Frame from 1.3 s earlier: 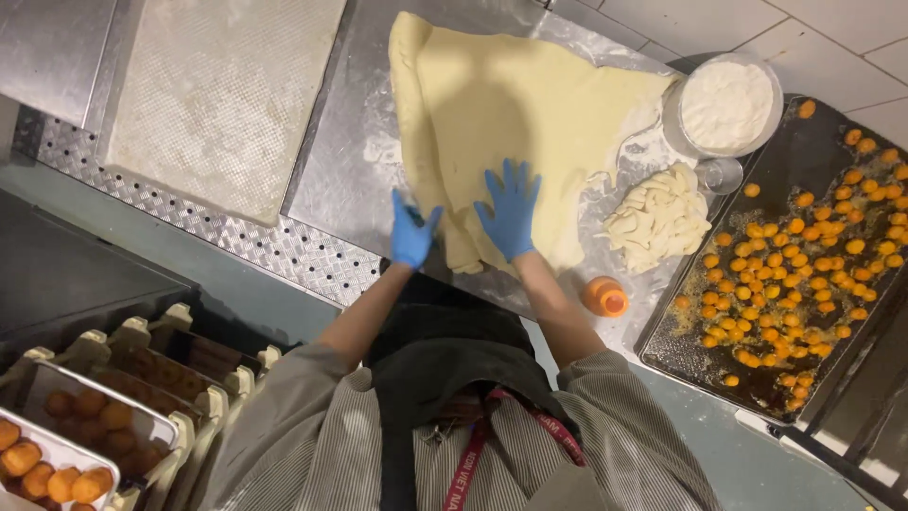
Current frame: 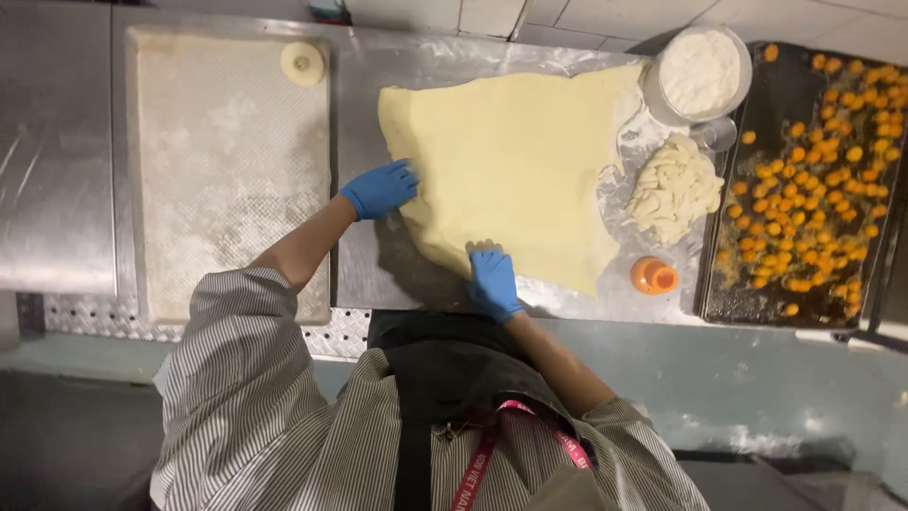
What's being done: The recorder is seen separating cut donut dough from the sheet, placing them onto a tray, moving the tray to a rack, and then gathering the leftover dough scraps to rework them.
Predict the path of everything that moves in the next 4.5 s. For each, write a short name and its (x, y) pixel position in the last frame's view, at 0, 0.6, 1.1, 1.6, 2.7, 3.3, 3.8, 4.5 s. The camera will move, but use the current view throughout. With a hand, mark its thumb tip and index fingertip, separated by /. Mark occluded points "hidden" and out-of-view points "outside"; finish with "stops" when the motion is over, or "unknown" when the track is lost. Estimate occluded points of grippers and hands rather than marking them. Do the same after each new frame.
large pale dough sheet: (508, 168) (573, 137) (595, 127) (562, 120) (630, 108) (599, 119) (597, 91) (596, 94)
left hand: (403, 194)/(415, 188) (430, 5)/outside (536, 31)/(534, 5) (474, 128)/(474, 97) (576, 120)/(580, 92) (426, 149)/(426, 133) (377, 170)/(381, 156) (348, 167)/(351, 154)
right hand: (465, 274)/(467, 248) (734, 173)/(752, 172) (705, 132)/(737, 123) (554, 189)/(601, 151) (645, 146)/(676, 110) (610, 204)/(642, 185) (537, 102)/(546, 87) (638, 47)/(635, 63)

